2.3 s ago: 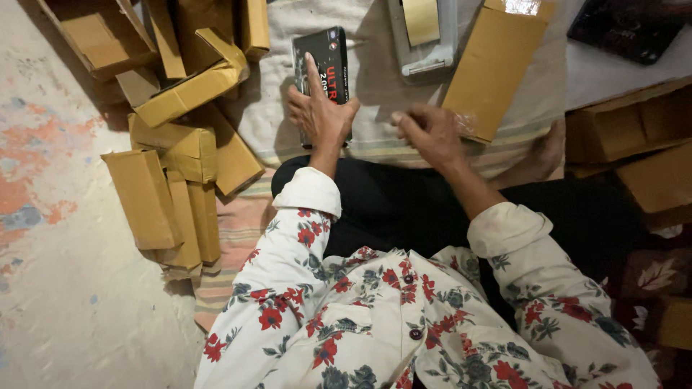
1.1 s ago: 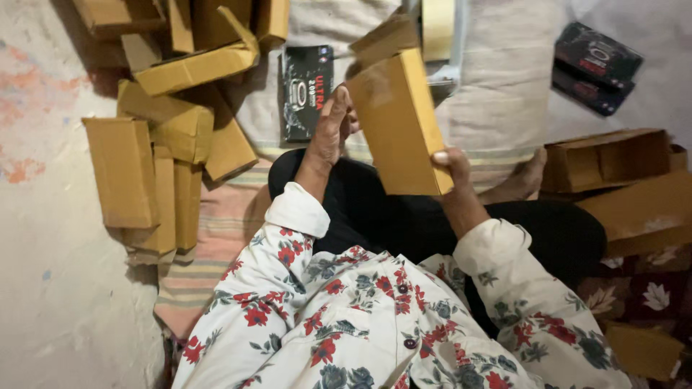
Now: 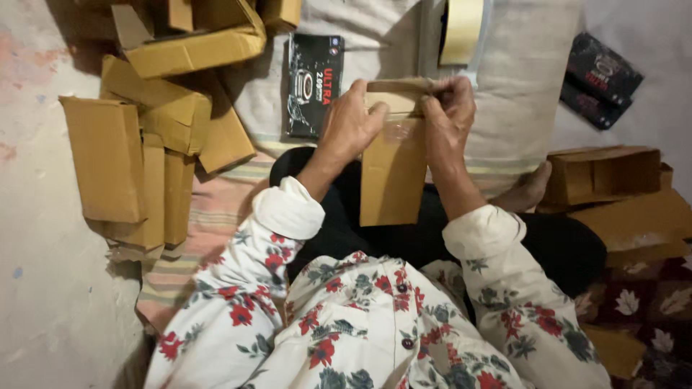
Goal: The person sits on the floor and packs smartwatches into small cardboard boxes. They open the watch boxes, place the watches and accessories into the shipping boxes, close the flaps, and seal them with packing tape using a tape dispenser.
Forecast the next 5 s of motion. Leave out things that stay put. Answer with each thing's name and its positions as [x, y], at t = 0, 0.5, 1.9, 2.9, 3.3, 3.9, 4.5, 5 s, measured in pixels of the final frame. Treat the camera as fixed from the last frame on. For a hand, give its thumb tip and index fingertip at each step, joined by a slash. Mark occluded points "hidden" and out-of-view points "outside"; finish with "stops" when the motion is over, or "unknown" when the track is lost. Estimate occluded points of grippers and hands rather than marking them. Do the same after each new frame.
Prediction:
black ULTRA smartwatch box: [315, 86] [315, 86] [386, 13] [394, 95] [381, 98] [375, 113] [346, 116] [358, 118]
brown cardboard shipping box: [394, 157] [395, 154] [400, 181] [402, 200] [397, 204] [395, 202] [397, 206] [393, 202]
left hand: [385, 98]/[367, 92] [367, 89]/[361, 76] [347, 7]/outside [385, 96]/[380, 83] [380, 90]/[344, 35] [365, 98]/[332, 63] [324, 98]/[293, 70] [350, 103]/[322, 77]
right hand: [429, 91]/[437, 83] [446, 102]/[438, 94] [438, 139]/[428, 107] [434, 146]/[416, 122] [425, 148]/[415, 127] [418, 140]/[404, 131] [387, 177]/[399, 141] [392, 172]/[406, 150]

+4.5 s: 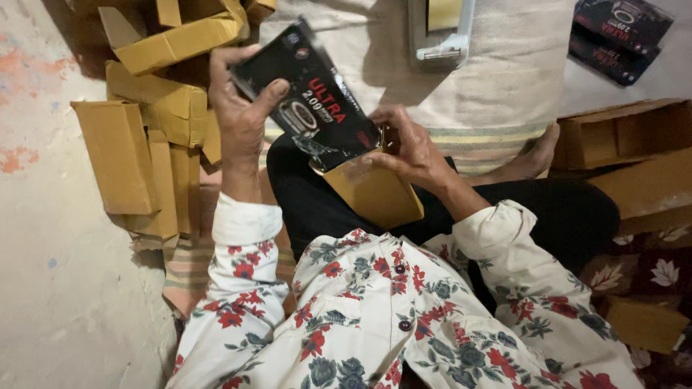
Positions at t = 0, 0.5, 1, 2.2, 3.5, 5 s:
black ULTRA smartwatch box: [307, 97] [316, 97] [329, 107] hidden hidden hidden
brown cardboard shipping box: [374, 186] [373, 183] [381, 181] [376, 167] [392, 162] [416, 136]
left hand: [287, 81]/[253, 55] [311, 83]/[280, 59] [317, 94]/[293, 76] [358, 150]/[352, 131] [378, 119]/[364, 111] [443, 88]/[438, 74]
right hand: [366, 158]/[376, 121] [373, 153]/[386, 130] [385, 144]/[385, 104] [382, 137]/[385, 118] [410, 114]/[410, 113] [441, 20]/[452, 33]

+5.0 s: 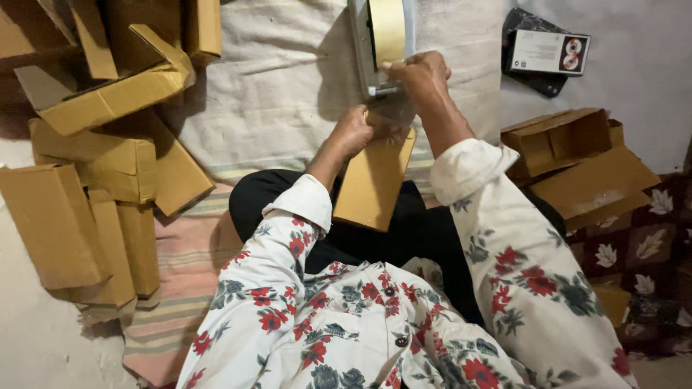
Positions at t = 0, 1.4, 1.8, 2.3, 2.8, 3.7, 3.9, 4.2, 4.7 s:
brown cardboard shipping box: [374, 175] [312, 217] [301, 216] [315, 224] [324, 217] [298, 90] [299, 100] [303, 103] [294, 103]
strip of clear tape: [387, 80] [380, 131] [323, 237] [325, 228] [325, 222] hidden hidden hidden hidden
left hand: [395, 128]/[388, 113] [307, 176]/[275, 151] [317, 225]/[256, 202] [323, 247]/[308, 235] [316, 257]/[319, 217] [259, 69]/[249, 78] [275, 77]/[262, 86] [296, 76]/[286, 67] [298, 102]/[274, 70]
right hand: [385, 65]/[397, 76] [384, 132]/[388, 143] [339, 237]/[352, 249] [327, 234]/[340, 241] [331, 221]/[347, 221] [292, 93]/[295, 58] [297, 104]/[305, 70] [302, 94]/[309, 70] [298, 80]/[312, 73]

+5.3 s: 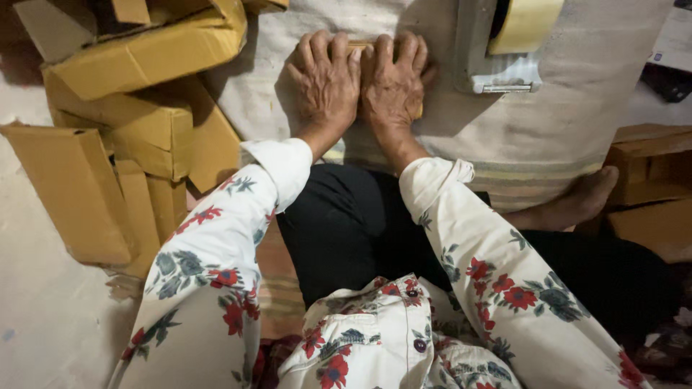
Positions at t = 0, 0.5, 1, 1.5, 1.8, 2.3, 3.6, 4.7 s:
brown cardboard shipping box: [360, 76] [353, 79] [359, 78] [348, 81] [350, 80] [362, 91] [369, 88] [362, 48]
left hand: [359, 54]/[344, 38] [358, 50]/[341, 41] [363, 51]/[346, 39] [356, 50]/[339, 38] [358, 49]/[342, 39] [368, 125]/[352, 42] [354, 134]/[362, 49] [351, 32]/[338, 3]
right hand: [365, 51]/[382, 42] [369, 49]/[383, 44] [368, 48]/[387, 44] [365, 47]/[381, 43] [367, 47]/[384, 43] [361, 121]/[384, 46] [379, 120]/[395, 39] [378, 19]/[395, 1]

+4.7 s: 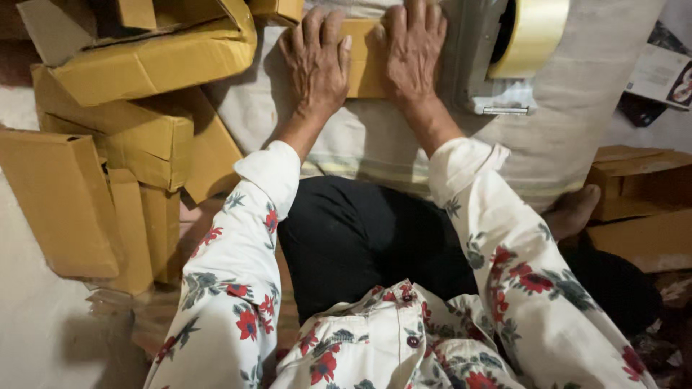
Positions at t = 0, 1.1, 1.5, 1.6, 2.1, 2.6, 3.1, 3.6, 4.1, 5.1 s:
brown cardboard shipping box: [364, 59] [373, 66] [390, 88] [412, 104] [486, 335] outside outside outside outside hidden
left hand: [348, 44]/[337, 15] [335, 88]/[355, 20] [332, 78]/[351, 38] [336, 79]/[341, 35] [384, 119]/[352, 99] [450, 208]/[400, 164] [411, 228]/[405, 199] [331, 193]/[324, 188] [333, 180]/[323, 187] [341, 175]/[330, 180]
right hand: [374, 33]/[392, 17] [389, 83]/[391, 35] [407, 73]/[407, 34] [413, 85]/[433, 43] [483, 134]/[493, 123] [519, 233]/[516, 195] outside [448, 180]/[440, 171] [402, 186]/[405, 182] [397, 188]/[403, 187]

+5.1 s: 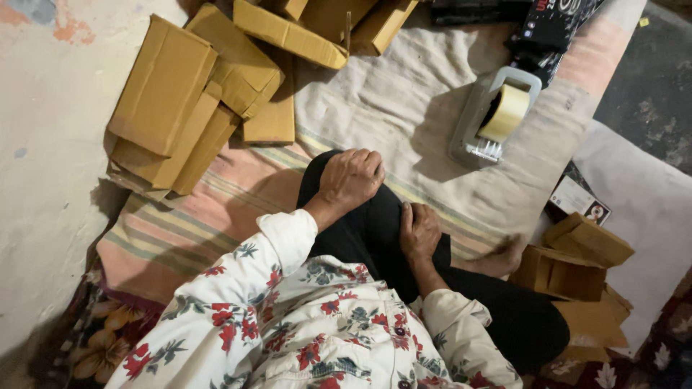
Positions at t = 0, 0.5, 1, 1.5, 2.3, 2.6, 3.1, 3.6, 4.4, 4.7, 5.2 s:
black ULTRA smartwatch box: [476, 5] [476, 5] [490, 16] [400, 123] [400, 123] [400, 123] [400, 123] [400, 123] [407, 136] [405, 144] [414, 101]
open yellow cardboard box with raised flap: [290, 35] [290, 35] [290, 35] [290, 35] [290, 35] [290, 35] [290, 35] [290, 35] [322, 60] [332, 65] [330, 65]
right hand: [407, 204]/[409, 208] [415, 200]/[416, 201] [413, 200]/[418, 199] [412, 203]/[413, 206] [417, 175]/[424, 172] [392, 180]/[381, 164] [403, 210]/[398, 193] [403, 193]/[405, 198] [442, 159]/[458, 153] [423, 155]/[439, 149] [434, 126]/[448, 112]

